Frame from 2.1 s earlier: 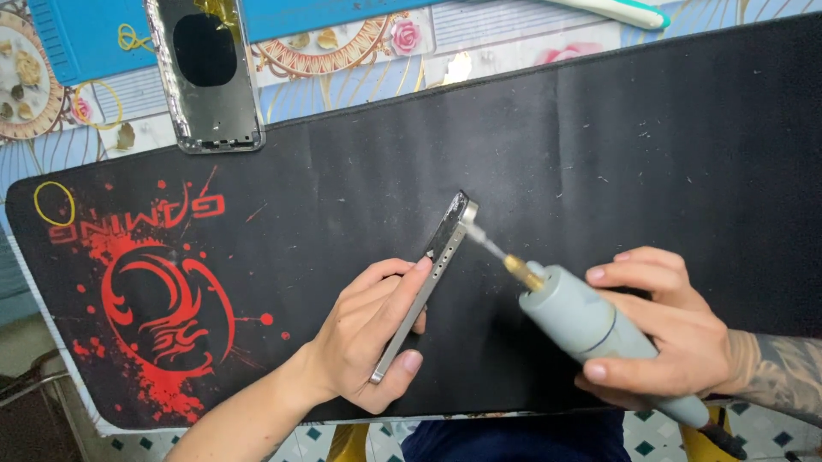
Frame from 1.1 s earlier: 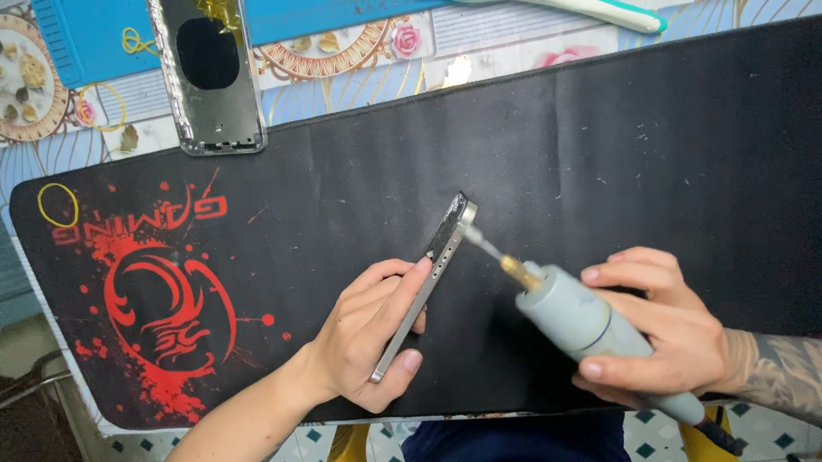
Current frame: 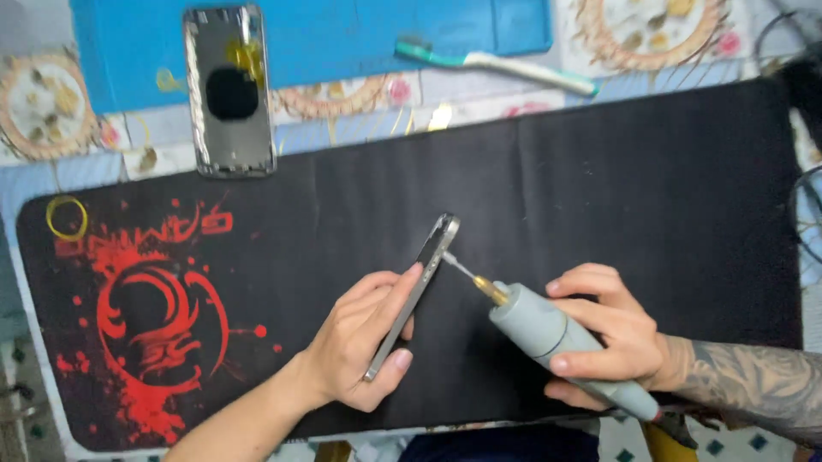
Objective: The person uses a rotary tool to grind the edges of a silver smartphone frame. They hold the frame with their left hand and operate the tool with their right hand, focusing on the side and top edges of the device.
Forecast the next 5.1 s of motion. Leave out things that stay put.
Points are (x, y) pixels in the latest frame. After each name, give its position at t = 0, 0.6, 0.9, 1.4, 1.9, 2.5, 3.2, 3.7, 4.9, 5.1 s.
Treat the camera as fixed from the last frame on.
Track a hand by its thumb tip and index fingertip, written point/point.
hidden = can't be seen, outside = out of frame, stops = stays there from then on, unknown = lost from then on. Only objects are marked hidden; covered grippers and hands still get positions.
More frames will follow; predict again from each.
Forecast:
silver smartphone frame: (412, 298) (414, 290) (420, 283) (416, 287) stops
grey rotary tool: (555, 339) (563, 327) (564, 326) (566, 329) (568, 327) (568, 321) (565, 333) (564, 337) (559, 322) (556, 335)
right hand: (552, 391)/(553, 362) (577, 399)/(570, 353) (574, 387)/(575, 357) (573, 392)/(567, 352) (578, 401)/(573, 351) (582, 389)/(574, 345) (593, 411)/(574, 361) (594, 437)/(575, 376) (572, 383)/(568, 346) (566, 395)/(560, 364)

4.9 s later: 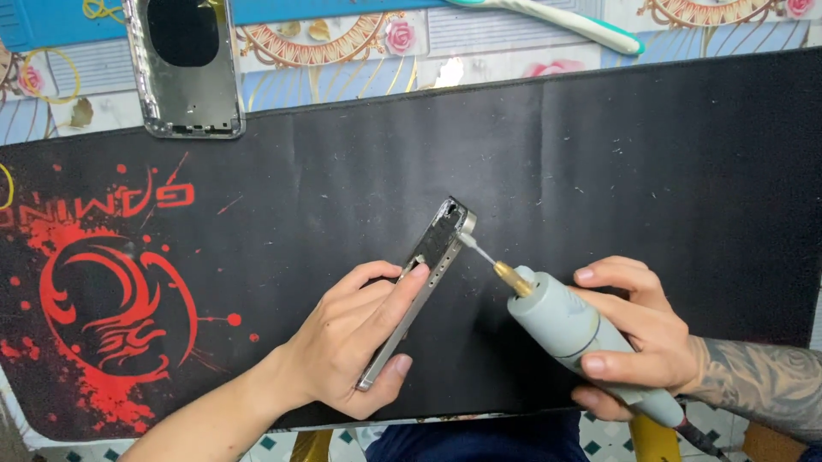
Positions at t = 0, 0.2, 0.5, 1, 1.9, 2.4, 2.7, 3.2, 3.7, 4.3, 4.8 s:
grey rotary tool: (574, 331) (568, 343) (567, 342) (571, 337) (566, 343) (570, 339) (571, 346) (579, 355) (570, 346) stops
right hand: (584, 397)/(585, 363) (574, 406)/(574, 378) (577, 413)/(576, 375) (578, 399)/(579, 371) (574, 406)/(574, 378) (573, 400)/(576, 371) (573, 403)/(576, 378) (569, 405)/(590, 390) (575, 383)/(564, 309) (577, 383)/(566, 317) (574, 384)/(561, 317)

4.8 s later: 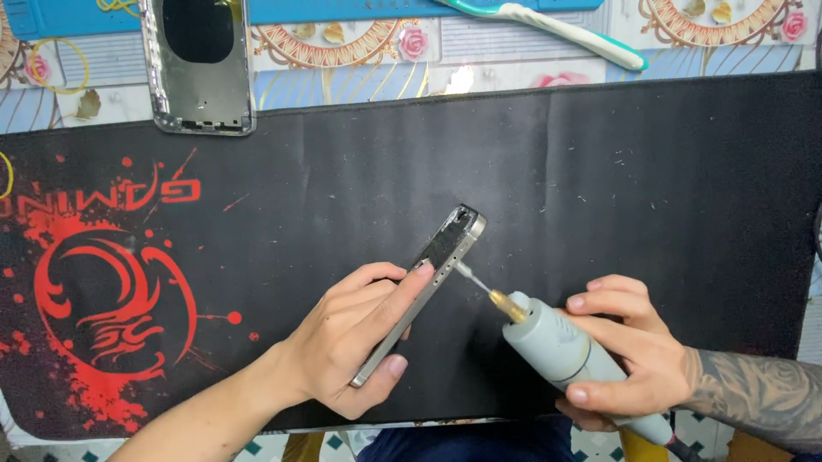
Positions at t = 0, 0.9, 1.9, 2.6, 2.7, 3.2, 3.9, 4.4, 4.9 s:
silver smartphone frame: (419, 295) (418, 295) (415, 294) (417, 291) (420, 294) (423, 295) (384, 300) stops
grey rotary tool: (568, 353) (573, 345) (575, 335) (585, 349) (589, 349) (602, 330) (549, 317) (540, 326) (544, 319)
left hand: (402, 352)/(427, 277) (401, 353)/(426, 278) (400, 353)/(422, 274) (416, 355)/(424, 273) (419, 360)/(427, 276) (424, 371)/(430, 281) (406, 378)/(394, 275) (393, 384)/(390, 276) (379, 386)/(389, 273)
right hand: (574, 388)/(562, 322) (562, 392)/(574, 379) (570, 384)/(580, 368) (589, 408)/(599, 384) (594, 413)/(606, 393) (616, 376)/(634, 375) (576, 386)/(575, 351) (561, 384)/(563, 360) (566, 378)/(570, 355)

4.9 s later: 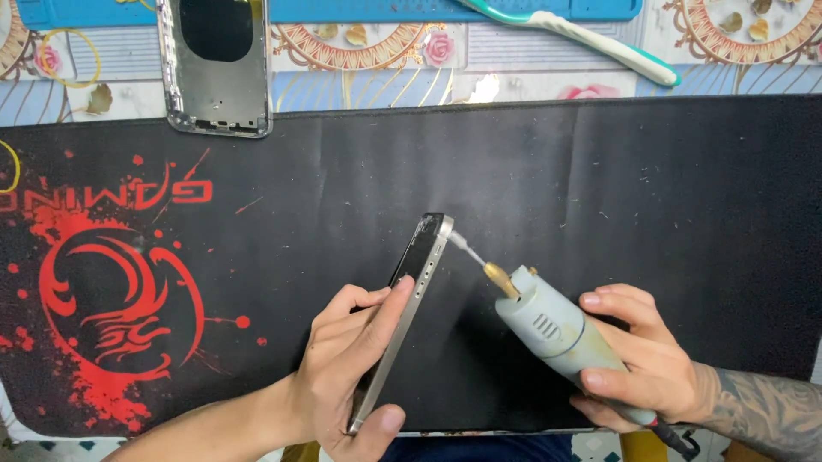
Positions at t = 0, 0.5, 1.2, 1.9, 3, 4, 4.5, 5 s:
grey rotary tool: (560, 338) (560, 337) (558, 344) (559, 345) (594, 357) (587, 347) stops
left hand: (396, 409)/(407, 289) (393, 407)/(408, 290) (391, 408)/(410, 288) (394, 404)/(408, 288) (385, 389)/(420, 308) stops
right hand: (580, 398)/(589, 378) (585, 395)/(590, 378) (578, 405)/(585, 385) (583, 411)/(587, 385) (622, 441)/(618, 407) (623, 433)/(610, 395) stops

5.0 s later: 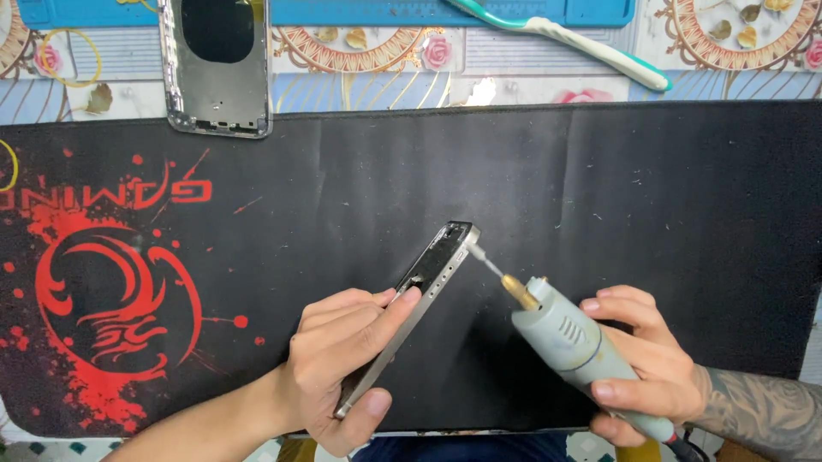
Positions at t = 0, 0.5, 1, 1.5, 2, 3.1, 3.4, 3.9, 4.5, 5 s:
left hand: (380, 389)/(416, 306) (381, 390)/(416, 304) (383, 391)/(418, 307) (384, 395)/(420, 307) (391, 399)/(418, 310) stops
right hand: (612, 427)/(598, 392) (606, 435)/(593, 399) (601, 435)/(591, 400) (602, 430)/(590, 397) (598, 438)/(586, 405) (601, 426)/(594, 391) (598, 431)/(591, 397) (598, 430)/(591, 396) (595, 433)/(588, 399) (598, 427)/(593, 394)

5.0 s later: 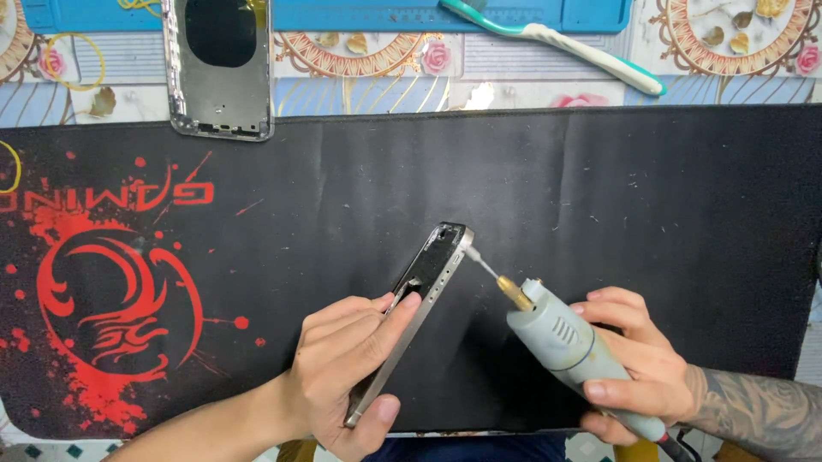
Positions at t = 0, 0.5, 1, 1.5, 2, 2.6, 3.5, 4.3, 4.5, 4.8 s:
grey rotary tool: (572, 346) (569, 350) (569, 350) (569, 350) (569, 350) (578, 361) (578, 346) (576, 347) (574, 347) (606, 346)
right hand: (596, 425)/(590, 392) (592, 429)/(587, 396) (596, 429)/(588, 394) (594, 429)/(588, 397) (593, 427)/(588, 394) (593, 438)/(606, 402) (605, 428)/(601, 376) (600, 427)/(597, 381) (596, 425)/(595, 382) (628, 426)/(645, 380)

